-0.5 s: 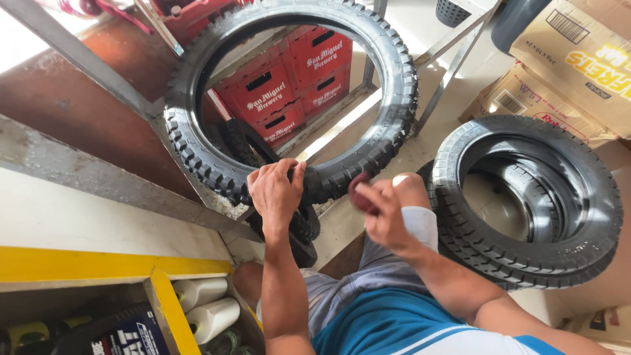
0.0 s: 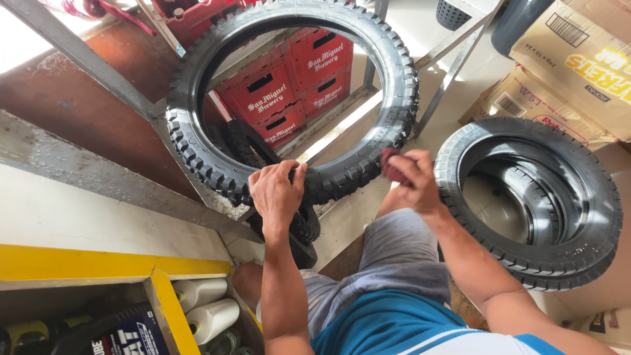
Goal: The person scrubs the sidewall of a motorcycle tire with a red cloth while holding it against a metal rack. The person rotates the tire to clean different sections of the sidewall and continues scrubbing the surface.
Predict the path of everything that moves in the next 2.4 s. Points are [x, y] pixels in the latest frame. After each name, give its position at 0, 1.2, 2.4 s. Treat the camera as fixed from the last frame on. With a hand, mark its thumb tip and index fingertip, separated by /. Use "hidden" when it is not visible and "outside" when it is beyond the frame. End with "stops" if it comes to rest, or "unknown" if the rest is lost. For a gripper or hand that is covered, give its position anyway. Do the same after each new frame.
red cloth: [392, 166] [402, 134] [411, 131]
right hand: [398, 190]/[393, 160] [402, 139]/[403, 130] [421, 147]/[409, 133]

